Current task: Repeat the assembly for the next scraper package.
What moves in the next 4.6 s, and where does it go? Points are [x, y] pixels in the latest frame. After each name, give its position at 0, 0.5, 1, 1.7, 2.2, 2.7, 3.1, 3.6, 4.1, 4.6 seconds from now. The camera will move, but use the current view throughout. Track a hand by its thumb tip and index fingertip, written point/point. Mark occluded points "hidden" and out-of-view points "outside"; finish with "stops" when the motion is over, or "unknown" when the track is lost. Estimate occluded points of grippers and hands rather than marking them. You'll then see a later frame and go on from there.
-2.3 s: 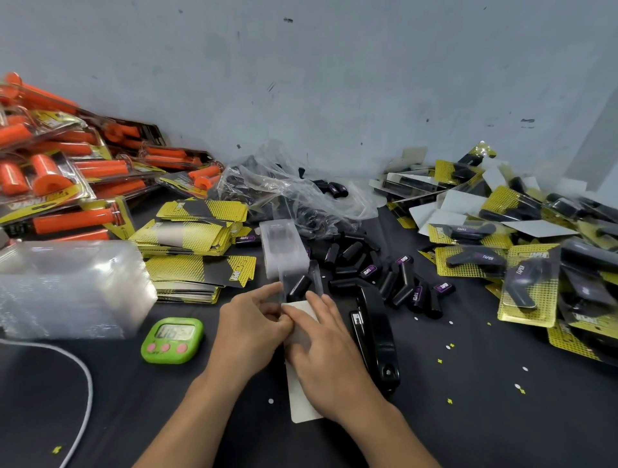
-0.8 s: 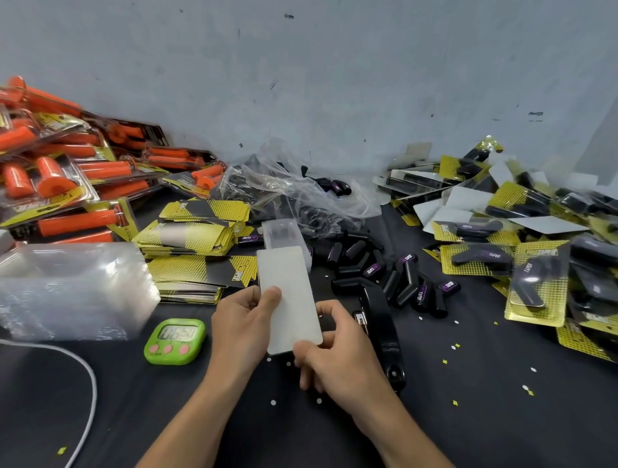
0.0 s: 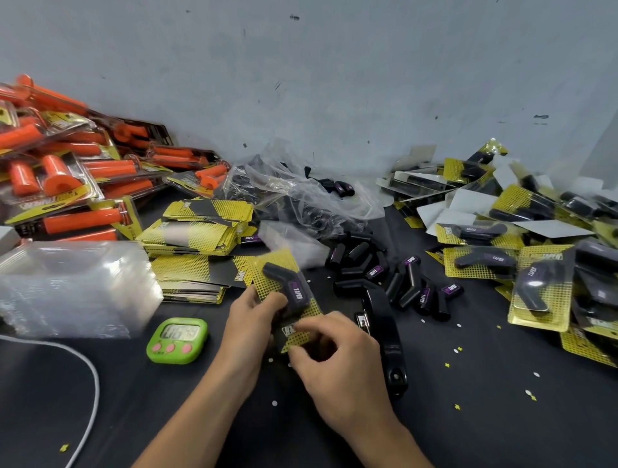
yellow carded blister package with black part: [286, 297] [295, 291] [285, 287] [282, 273] [289, 278] [288, 276] [289, 278] [288, 286] [470, 216] hidden
black stapler: [386, 338] [386, 338] [371, 336] [330, 340] [329, 339] [329, 336] [334, 332] [366, 319] [360, 343] [360, 343]
left hand: [286, 297]/[285, 297] [289, 296]/[294, 284] [285, 296]/[279, 280] [280, 283]/[284, 268] [282, 288]/[291, 274] [283, 287]/[291, 268] [285, 289]/[291, 271] [281, 285]/[285, 271] [263, 271]/[287, 273] [265, 291]/[272, 284]
right hand: [291, 347]/[292, 328] [311, 328]/[304, 321] [368, 302]/[372, 320] [303, 369]/[315, 325] [298, 363]/[310, 320] [298, 360]/[309, 310] [303, 350]/[312, 312] [340, 304]/[348, 282] [421, 249]/[410, 247] [301, 275]/[289, 254]

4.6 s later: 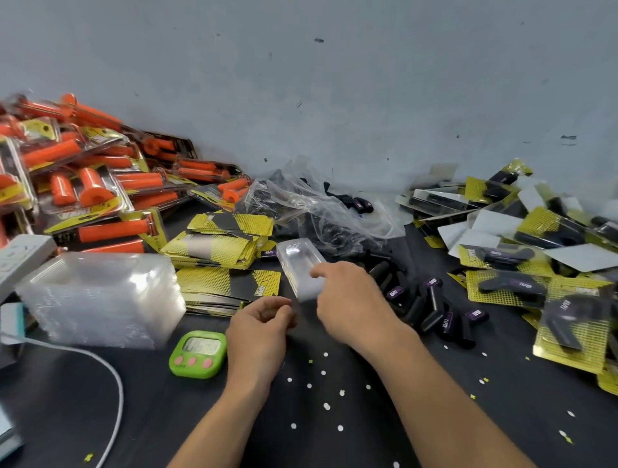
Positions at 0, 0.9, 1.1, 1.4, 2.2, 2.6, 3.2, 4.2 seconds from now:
black stapler: [380, 367] [380, 367] [380, 367] [380, 367] [406, 343] [461, 358] stops
clear plastic blister shell: [300, 262] [305, 258] [311, 247] [314, 294] [315, 328] [327, 349] [325, 364] [324, 352]
left hand: [287, 309]/[295, 302] [302, 314]/[301, 292] [307, 318]/[304, 291] [252, 287]/[290, 302] [298, 311]/[300, 299] [311, 333]/[315, 328] [312, 326]/[315, 304] [307, 322]/[307, 303]
right hand: [323, 295]/[312, 273] [298, 285]/[303, 263] [343, 246]/[329, 237] [357, 297]/[331, 295] [391, 356]/[389, 323] [379, 324]/[388, 274] [368, 318]/[373, 348] [370, 318]/[359, 302]

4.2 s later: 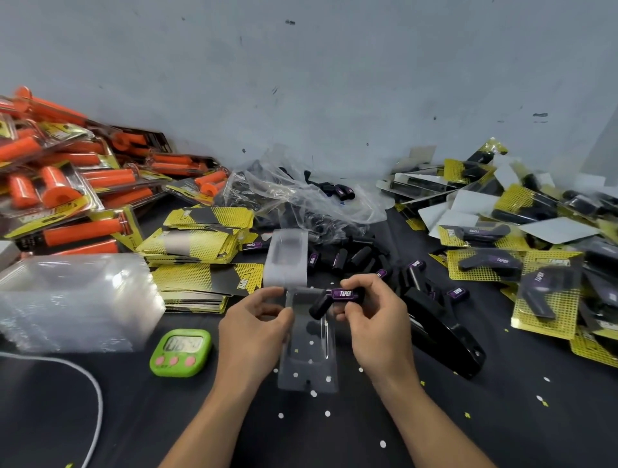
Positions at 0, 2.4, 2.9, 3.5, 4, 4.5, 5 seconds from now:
clear plastic blister shell: [309, 340] [297, 355] [314, 329] [317, 315] [317, 315] [324, 311] [325, 308]
black angled part with purple label: [335, 298] hidden [314, 332] [315, 310] [313, 307] [318, 304] [321, 300]
yellow backing card with white back: hidden [287, 253] [350, 381] [345, 377] [347, 375] [354, 389] [348, 374]
left hand: [290, 312]/[289, 292] [293, 308]/[293, 316] [304, 319]/[297, 288] [299, 309]/[292, 279] [297, 316]/[285, 272] [303, 322]/[294, 273] [309, 328]/[298, 266]
right hand: [353, 303]/[340, 288] [319, 272]/[303, 264] [379, 373]/[373, 397] [368, 371]/[385, 394] [373, 371]/[365, 386] [352, 350]/[353, 366] [347, 328]/[362, 362]

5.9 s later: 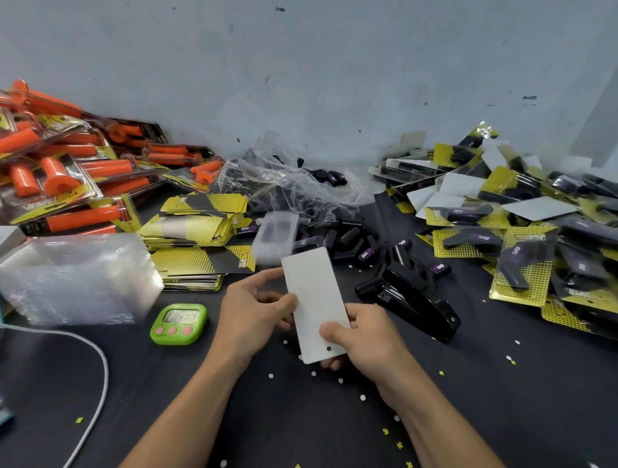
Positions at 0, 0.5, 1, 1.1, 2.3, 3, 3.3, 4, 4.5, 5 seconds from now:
clear plastic blister shell: [315, 303] [313, 292] [292, 290] [290, 289] [288, 277] [293, 323] [306, 308] [318, 303] [330, 306] [329, 308]
black angled part with purple label: hidden hidden [299, 275] [296, 274] [283, 279] [288, 324] [302, 310] [308, 307] [323, 311] [324, 310]
yellow backing card with white back: [317, 305] [314, 292] [291, 292] [288, 292] [290, 279] [297, 314] [309, 305] [320, 300] [332, 304] [331, 307]
left hand: [294, 299]/[291, 270] [296, 300]/[287, 302] [300, 285]/[308, 284] [304, 300]/[305, 289] [290, 297]/[295, 271] [255, 266]/[273, 277] [261, 263]/[271, 280] [269, 287]/[268, 277] [284, 301]/[281, 289] [286, 302]/[275, 300]
right hand: [323, 330]/[317, 326] [317, 325]/[316, 327] [314, 337]/[315, 336] [311, 337]/[307, 328] [322, 314]/[325, 326] [331, 319]/[328, 314] [339, 314]/[336, 297] [351, 303]/[340, 295] [364, 299]/[353, 288] [365, 296]/[352, 289]

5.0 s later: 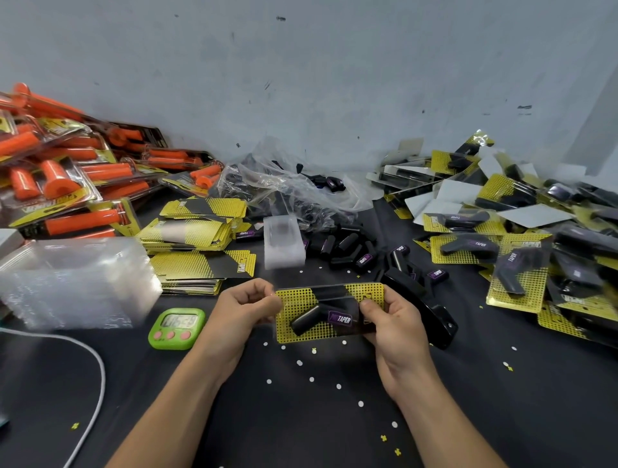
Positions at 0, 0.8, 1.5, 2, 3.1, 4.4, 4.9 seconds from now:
clear plastic blister shell: [328, 313] [332, 312] [329, 316] [326, 317] [325, 326] [318, 331] [316, 333]
yellow backing card with white back: [330, 312] [335, 311] [332, 313] [333, 306] [327, 328] [319, 333] [316, 335]
left hand: [285, 307]/[274, 305] [294, 315]/[291, 305] [284, 312]/[276, 311] [287, 293]/[288, 292] [302, 309]/[305, 299] [299, 312]/[312, 304] [292, 310]/[289, 325]
right hand: [364, 301]/[351, 294] [366, 301]/[354, 292] [355, 325]/[355, 309] [352, 323]/[358, 318] [321, 318]/[325, 308] [325, 323]/[330, 313] [323, 323]/[321, 290]

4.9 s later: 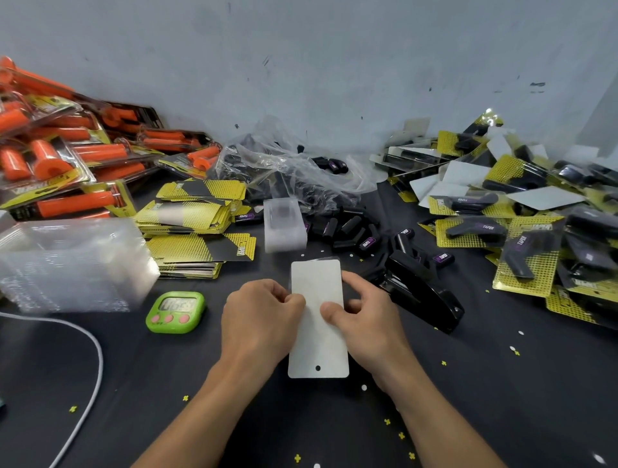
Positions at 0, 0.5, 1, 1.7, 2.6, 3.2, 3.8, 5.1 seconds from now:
yellow backing card with white back: [318, 318] [318, 324] [317, 324] [327, 316] [323, 319] [325, 319] [328, 311] [319, 314]
left hand: [293, 294]/[290, 309] [275, 280]/[273, 316] [267, 278]/[279, 297] [287, 277]/[301, 259] [294, 274]/[291, 254] [282, 280]/[295, 259] [294, 282]/[306, 257] [294, 298]/[295, 292]
right hand: [325, 306]/[323, 273] [322, 310]/[314, 273] [323, 307]/[312, 278] [334, 301]/[325, 286] [338, 296]/[320, 284] [338, 297]/[320, 287] [345, 293]/[327, 281] [302, 286]/[340, 245]

